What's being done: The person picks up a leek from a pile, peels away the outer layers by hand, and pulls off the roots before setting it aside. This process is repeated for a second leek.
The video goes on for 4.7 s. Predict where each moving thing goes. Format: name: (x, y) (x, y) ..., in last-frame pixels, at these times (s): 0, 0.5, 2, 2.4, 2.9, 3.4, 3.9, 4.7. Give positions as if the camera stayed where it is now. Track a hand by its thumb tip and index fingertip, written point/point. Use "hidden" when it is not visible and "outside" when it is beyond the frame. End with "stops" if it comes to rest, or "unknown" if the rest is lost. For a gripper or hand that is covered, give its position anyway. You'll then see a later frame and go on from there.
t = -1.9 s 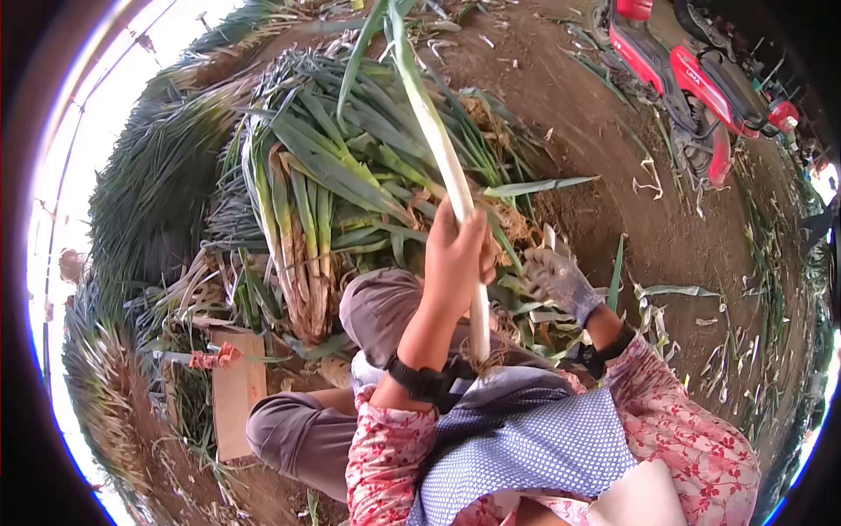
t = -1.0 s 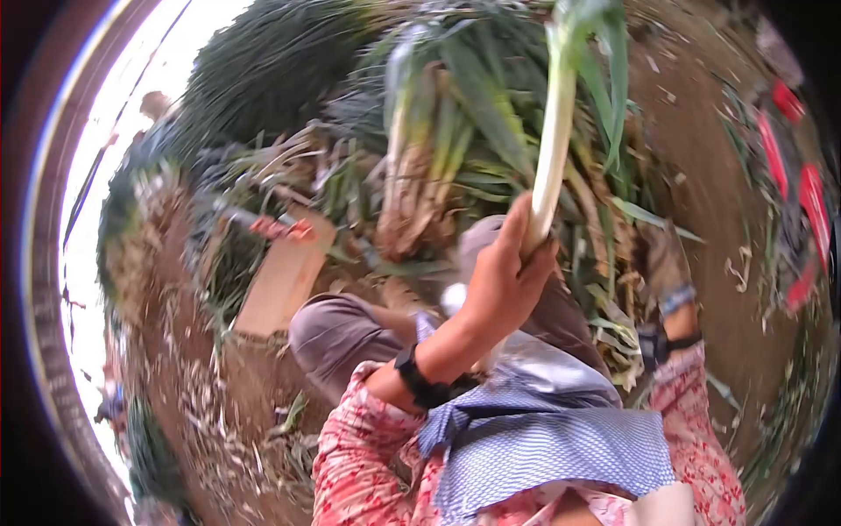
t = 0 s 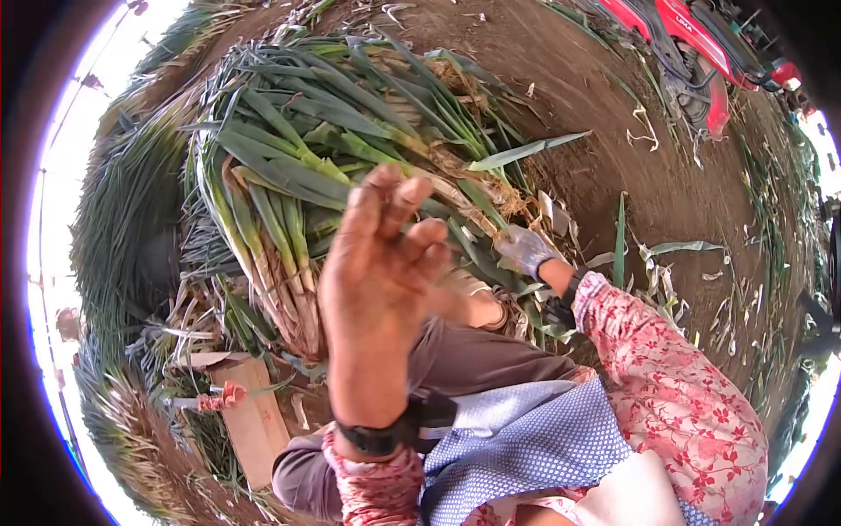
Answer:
long leafy leek: (427, 154) (436, 135) (484, 274) (470, 269) (457, 302) (445, 313) (432, 287) (437, 289)
left hand: (354, 200)/(393, 176) (431, 205)/(444, 199) (401, 208)/(380, 203) (392, 211)/(389, 208) (402, 223)/(413, 214) (401, 229)/(405, 230) (372, 220)/(373, 224) (405, 213)/(395, 209)
right hand: (498, 245)/(504, 242) (530, 214)/(532, 209) (517, 257)/(519, 242) (663, 280)/(673, 270) (459, 276)/(445, 263) (485, 280)/(483, 272) (673, 224)/(678, 231) (480, 262)/(477, 248)

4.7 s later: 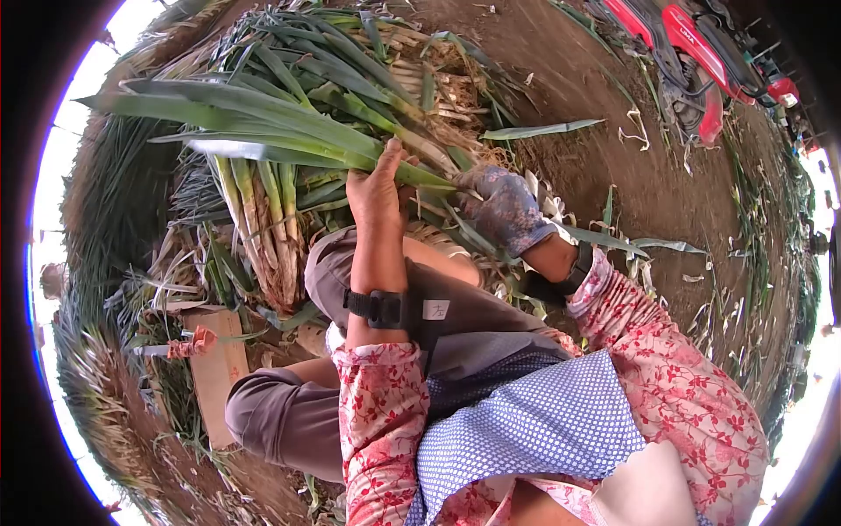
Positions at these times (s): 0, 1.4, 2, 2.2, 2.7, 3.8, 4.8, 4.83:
long leafy leek: (418, 176) (409, 192) (387, 185) (361, 188) (59, 314) hidden hidden hidden
thick leek with folded leaves: (403, 135) (403, 135) (403, 135) hidden hidden (397, 127) (389, 119) (389, 117)
left hand: (396, 143)/(387, 143) (328, 160)/(330, 171) (343, 149)/(328, 154) (325, 154)/(316, 162) (156, 264)/(140, 268) (373, 142)/(372, 140) (362, 152)/(357, 151) (362, 153)/(358, 151)
right hand: (461, 198)/(459, 186) (616, 263)/(629, 244) (623, 274)/(628, 264) (578, 230)/(556, 235) (206, 202)/(215, 206) (461, 144)/(460, 134) (442, 175)/(453, 173) (446, 175)/(455, 173)

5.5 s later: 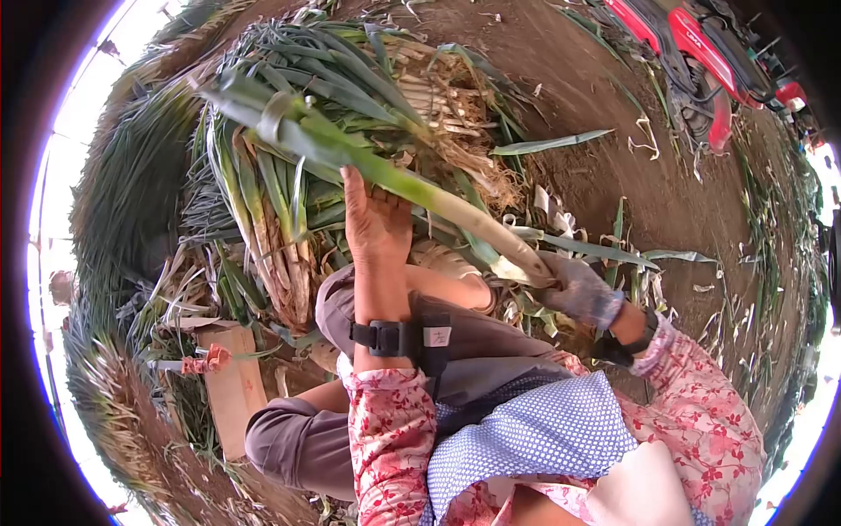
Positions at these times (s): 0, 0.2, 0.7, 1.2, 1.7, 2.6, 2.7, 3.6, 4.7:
thick leek with folded leaves: (401, 184) (407, 203) (393, 228) (378, 226) (390, 216) (410, 234) (423, 229) (427, 251) (402, 229)
left hand: (346, 167)/(371, 160) (351, 172)/(377, 170) (298, 197)/(331, 191) (284, 210)/(295, 206) (314, 200)/(321, 197) (330, 206)/(336, 203) (344, 197)/(351, 193) (376, 188)/(397, 180) (340, 186)/(348, 183)
right hand: (536, 295)/(530, 259) (506, 277)/(512, 249) (486, 242)/(468, 270) (663, 291)/(675, 296) (523, 257)/(519, 259) (613, 275)/(615, 270) (620, 274)/(619, 270) (400, 233)/(397, 218) (699, 189)/(694, 182)

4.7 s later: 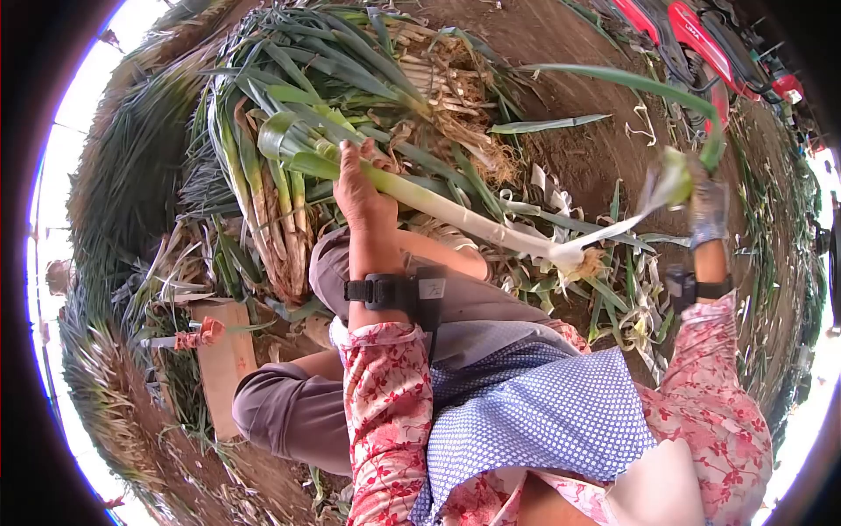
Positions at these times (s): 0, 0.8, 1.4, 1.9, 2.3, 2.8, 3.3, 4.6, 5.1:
thick leek with folded leaves: (401, 189) (408, 197) (403, 195) (406, 196) (401, 190) (409, 171) (411, 153) (319, 102) (408, 211)
left hand: (342, 142)/(349, 142) (338, 142)/(357, 149) (327, 146)/(358, 150) (314, 154)/(353, 154) (313, 144)/(339, 149) (398, 132)/(402, 146) (451, 168)/(453, 197) (340, 208)/(338, 195) (374, 342)/(378, 309)
right hand: (693, 157)/(688, 152) (458, 218)/(458, 201) (455, 199)/(461, 202) (569, 200)/(573, 204) (625, 218)/(628, 212) (516, 244)/(512, 235) (506, 219)/(511, 206) (474, 128)/(479, 94) (529, 47)/(525, 57)

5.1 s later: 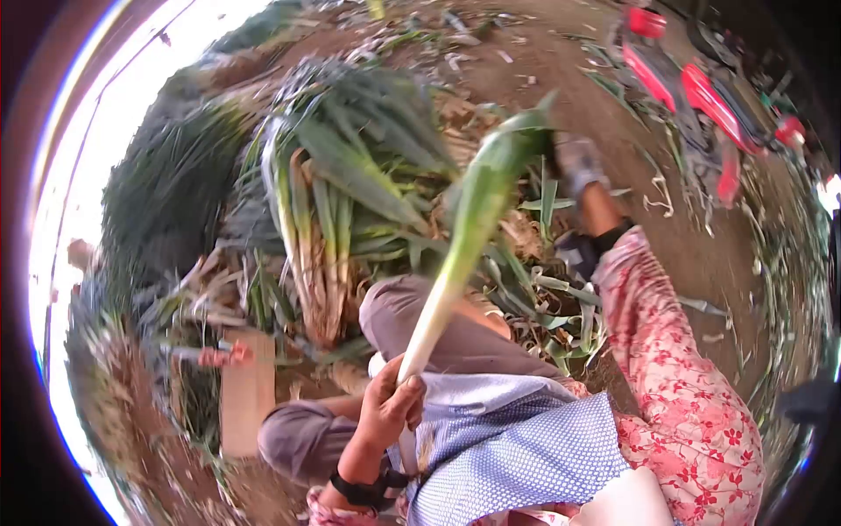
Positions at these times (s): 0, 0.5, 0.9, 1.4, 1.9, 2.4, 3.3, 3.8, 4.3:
thick leek with folded leaves: (453, 276) (505, 285) (368, 306) (153, 287) hidden hidden hidden hidden hidden
broad-leaved leek: (461, 183) (461, 183) (461, 183) (461, 183) (461, 183) (461, 180) (466, 206) (447, 226) (459, 193)
left hand: (418, 379)/(421, 355) (450, 395)/(460, 384) (371, 412)/(386, 410) (147, 306)/(151, 302) (312, 202)/(343, 185) (470, 195)/(472, 197) (440, 196)/(446, 198) (433, 211)/(434, 212) (481, 246)/(489, 248)
right hand: (559, 136)/(555, 145) (578, 149)/(581, 160) (646, 200)/(648, 207) (602, 302)/(601, 305) (579, 304)/(586, 304) (508, 230)/(514, 218) (550, 294)/(540, 276) (527, 305)/(529, 272) (511, 243)/(503, 232)

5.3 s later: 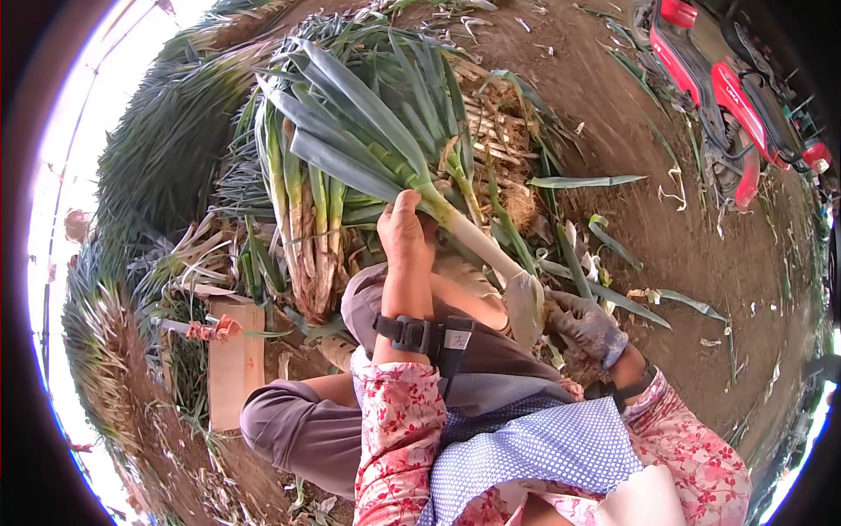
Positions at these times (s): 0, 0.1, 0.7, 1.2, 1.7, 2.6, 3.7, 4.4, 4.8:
broad-leaved leek: (440, 209) (445, 212) (452, 214) (452, 216) (510, 54) (372, 214) (415, 193) (395, 208) (394, 224)
left hand: (414, 193)/(417, 187) (416, 195)/(419, 186) (417, 201)/(421, 192) (413, 208)/(413, 203) (508, 289)/(512, 282) (419, 187)/(415, 193) (429, 174)/(429, 176) (370, 176)/(382, 177) (368, 194)/(382, 177)
right hand: (552, 315)/(541, 299) (555, 313)/(540, 297) (560, 322)/(537, 307) (550, 325)/(528, 314) (575, 234)/(547, 236) (529, 302)/(524, 274) (498, 258)/(496, 228) (591, 341)/(597, 322) (493, 278)/(480, 296)

